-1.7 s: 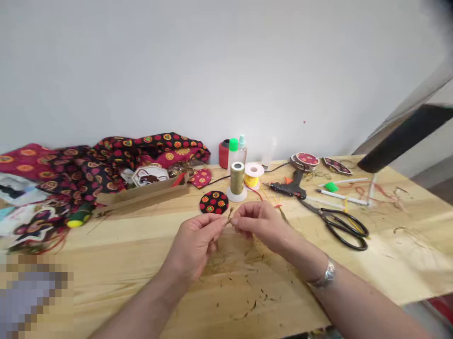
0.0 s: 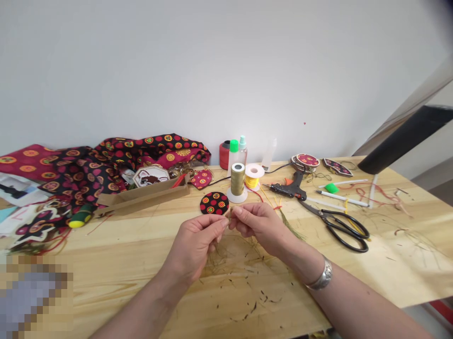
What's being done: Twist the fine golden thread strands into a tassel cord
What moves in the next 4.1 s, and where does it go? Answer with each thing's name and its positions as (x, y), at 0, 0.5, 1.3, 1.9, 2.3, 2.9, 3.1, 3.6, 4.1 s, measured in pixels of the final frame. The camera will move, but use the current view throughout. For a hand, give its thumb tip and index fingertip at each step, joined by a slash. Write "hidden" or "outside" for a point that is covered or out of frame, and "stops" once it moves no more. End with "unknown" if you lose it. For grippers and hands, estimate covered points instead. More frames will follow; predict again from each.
left hand: (228, 220)/(228, 228) (230, 222)/(230, 231) (230, 226)/(233, 230) (225, 223)/(228, 222) (224, 217)/(231, 206) (231, 226)/(233, 230) (224, 219)/(227, 228) (224, 218)/(232, 205) (232, 224)/(238, 224)
right hand: (235, 209)/(233, 226) (232, 218)/(234, 223) (239, 207)/(240, 215) (236, 210)/(243, 219) (232, 217)/(235, 225) (234, 215)/(237, 221) (235, 211)/(238, 220) (232, 220)/(235, 230) (232, 219)/(234, 225)

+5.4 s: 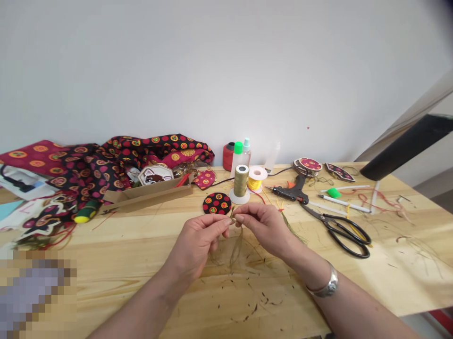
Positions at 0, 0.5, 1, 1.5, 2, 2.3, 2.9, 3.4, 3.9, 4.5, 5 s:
left hand: (230, 220)/(233, 228) (226, 215)/(229, 220) (224, 213)/(228, 223) (228, 217)/(227, 224) (234, 222)/(235, 231) (235, 222)/(238, 229) (236, 224)/(241, 229) (234, 221)/(237, 223) (233, 221)/(234, 228) (231, 217)/(232, 213) (237, 228)/(238, 231)
right hand: (238, 216)/(233, 220) (239, 217)/(238, 227) (233, 240)/(233, 246) (240, 213)/(236, 209) (236, 215)/(238, 223) (236, 216)/(238, 224) (238, 215)/(239, 225) (239, 209)/(235, 225) (234, 219)/(237, 223) (236, 215)/(239, 220) (240, 211)/(242, 217)

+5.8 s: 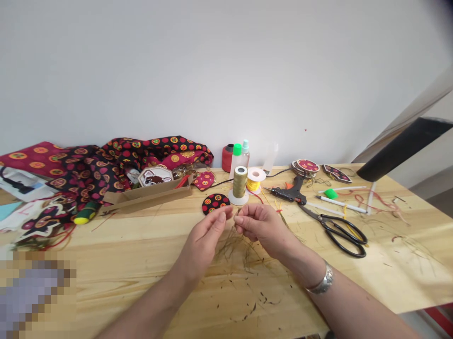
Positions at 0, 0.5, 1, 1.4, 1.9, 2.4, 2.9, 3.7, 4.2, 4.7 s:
golden thread cord: (236, 229) (236, 227) (237, 225) (236, 227) (235, 226) (235, 226) (234, 228) (233, 227) (232, 225) (227, 221)
left hand: (223, 215)/(231, 208) (238, 226)/(242, 221) (222, 221)/(226, 210) (238, 236)/(240, 209) (234, 227)/(240, 222) (233, 226)/(236, 224) (235, 227)/(237, 230) (231, 226)/(231, 229) (226, 219)/(225, 222) (225, 215)/(226, 219)
right hand: (235, 216)/(240, 223) (233, 217)/(240, 224) (235, 215)/(241, 222) (233, 221)/(237, 228) (232, 220)/(238, 226) (233, 220)/(237, 225) (233, 222)/(236, 226) (232, 221)/(235, 226) (235, 218)/(235, 226) (230, 236)/(228, 245)

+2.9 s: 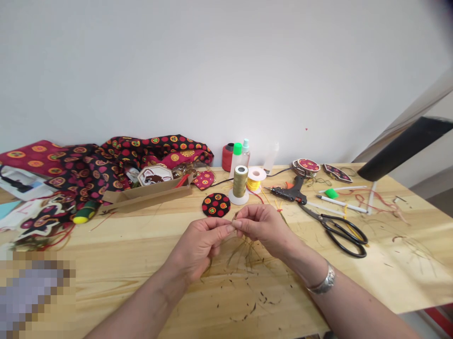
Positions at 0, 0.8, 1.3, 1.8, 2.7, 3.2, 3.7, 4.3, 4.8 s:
golden thread cord: (235, 228) (233, 227) (232, 225) (227, 221) (231, 224) (231, 224) stops
left hand: (235, 226)/(237, 230) (232, 226)/(232, 229) (227, 218)/(226, 222) (225, 215)/(226, 218) (230, 221)/(230, 224) (230, 223)/(231, 228) (233, 224)/(232, 233) (230, 223)/(230, 231) (231, 222)/(234, 229)
right hand: (234, 222)/(237, 226) (233, 221)/(235, 226) (236, 218)/(236, 226) (230, 236)/(228, 245) (238, 212)/(231, 219) (232, 220)/(232, 222) (235, 218)/(241, 226) (232, 224)/(235, 224) (235, 218)/(241, 223)

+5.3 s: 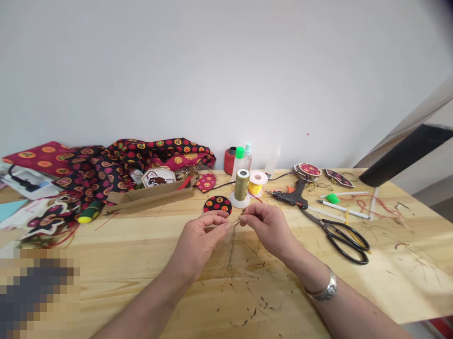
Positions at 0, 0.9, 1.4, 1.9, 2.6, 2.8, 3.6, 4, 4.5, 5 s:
golden thread cord: (234, 228) (242, 223) (239, 225) (237, 228) stops
left hand: (231, 224)/(231, 228) (219, 214)/(221, 224) (235, 227)/(240, 214) (235, 230)/(241, 227) (236, 232)/(237, 232) (236, 231)/(238, 234) (232, 224)/(232, 228) (228, 221)/(227, 226) stops
right hand: (243, 216)/(243, 222) (242, 213)/(248, 221) (236, 222)/(240, 228) (236, 222)/(242, 228) (234, 226)/(239, 231) (235, 227)/(239, 231) (239, 218)/(233, 224) (240, 221)/(241, 231) (241, 215)/(239, 219) (236, 223)/(238, 231)

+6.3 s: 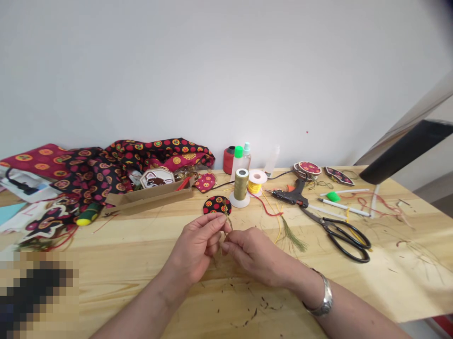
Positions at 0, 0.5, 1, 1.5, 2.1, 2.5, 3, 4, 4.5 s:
golden thread cord: (229, 226) (232, 227) (235, 224) (235, 223) (236, 226) (237, 226) (236, 226) (238, 227) (239, 229)
left hand: (225, 219)/(226, 225) (228, 220)/(228, 225) (232, 223)/(232, 229) (232, 224)/(232, 230) (233, 225)/(235, 229) (234, 227)/(235, 232) (234, 226)/(234, 237) (233, 225)/(234, 231) (240, 235)/(243, 239)
right hand: (229, 244)/(233, 258) (242, 212)/(237, 211) (239, 216)/(232, 228) (239, 215)/(235, 222) (237, 222)/(240, 226) (236, 221)/(240, 225) (237, 220)/(242, 224) stops

